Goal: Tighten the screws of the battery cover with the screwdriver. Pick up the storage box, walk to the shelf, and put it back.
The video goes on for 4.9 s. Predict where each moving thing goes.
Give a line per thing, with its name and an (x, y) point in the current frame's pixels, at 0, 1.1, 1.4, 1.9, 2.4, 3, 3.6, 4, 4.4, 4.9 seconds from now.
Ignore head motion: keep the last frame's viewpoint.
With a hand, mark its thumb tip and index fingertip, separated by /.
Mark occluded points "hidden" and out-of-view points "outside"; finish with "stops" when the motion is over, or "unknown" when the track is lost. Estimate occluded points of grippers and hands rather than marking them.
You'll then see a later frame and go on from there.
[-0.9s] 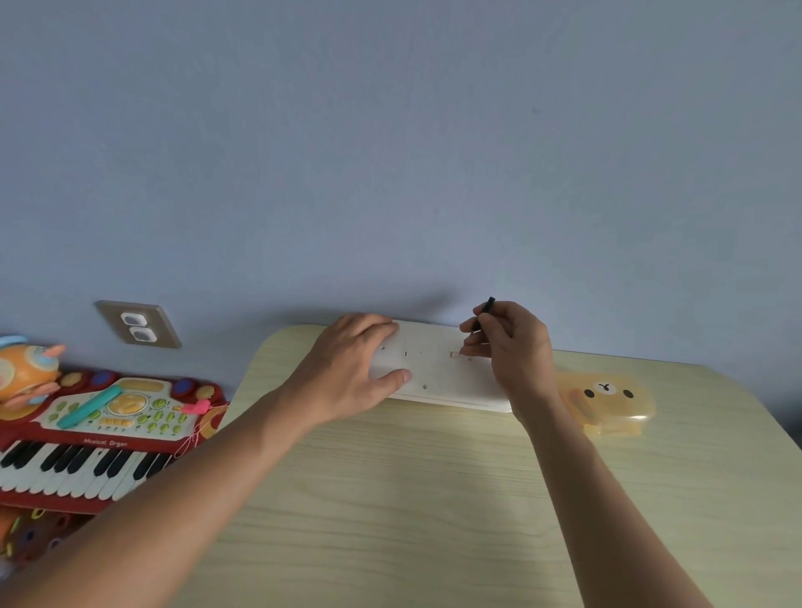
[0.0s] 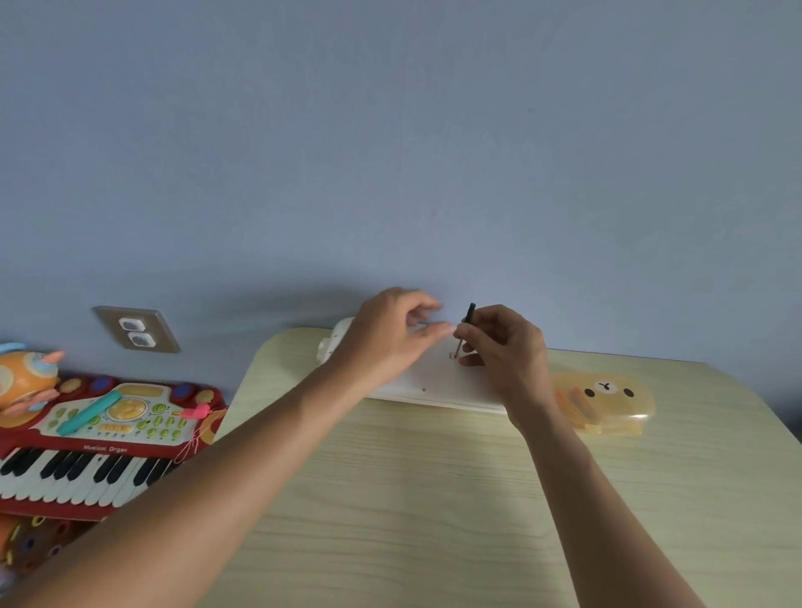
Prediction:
small black screwdriver: (465, 328) (464, 335) (462, 333) (501, 320) (681, 409) (659, 398) outside hidden hidden hidden
yellow bear-face storage box: (603, 401) (603, 401) (603, 401) (603, 401) (603, 401) (607, 398) outside hidden hidden hidden
left hand: (452, 327)/(440, 308) (481, 317)/(474, 314) (478, 312)/(477, 308) (491, 309)/(499, 282) (617, 435)/(564, 356) (602, 437)/(575, 366) outside unknown
right hand: (463, 329)/(466, 326) (455, 332)/(455, 333) (457, 330)/(458, 333) (503, 318)/(496, 322) (627, 407)/(665, 378) (605, 420)/(637, 381) outside unknown

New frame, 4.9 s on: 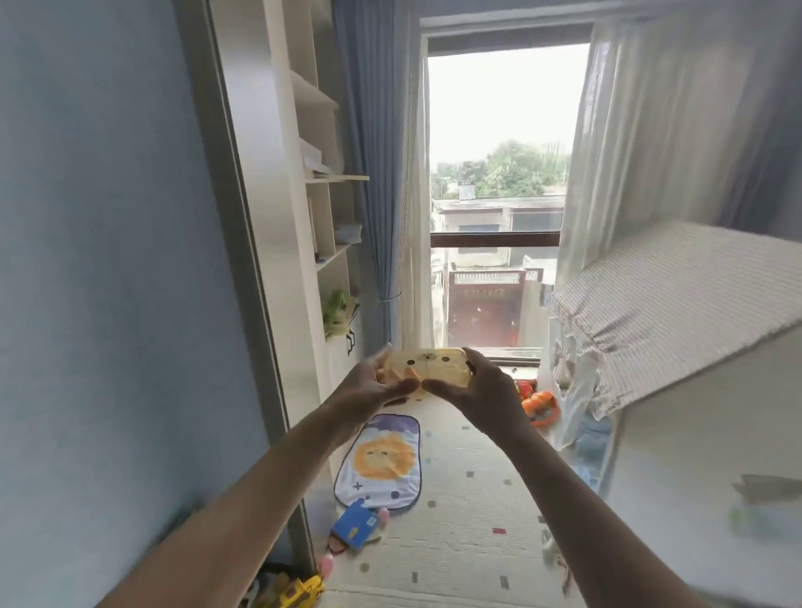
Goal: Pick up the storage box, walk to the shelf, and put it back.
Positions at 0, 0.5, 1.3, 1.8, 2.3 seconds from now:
yellow bear-face storage box: (427, 369) (439, 299) (413, 246) (379, 239) (349, 238)
left hand: (422, 390)/(392, 351) (432, 307)/(418, 290) (420, 246)/(400, 246) (384, 242)/(369, 239) (357, 240)/(347, 236)
right hand: (425, 386)/(450, 360) (436, 307)/(452, 296) (415, 250)/(418, 245) (383, 240)/(382, 237) (353, 241)/(346, 237)

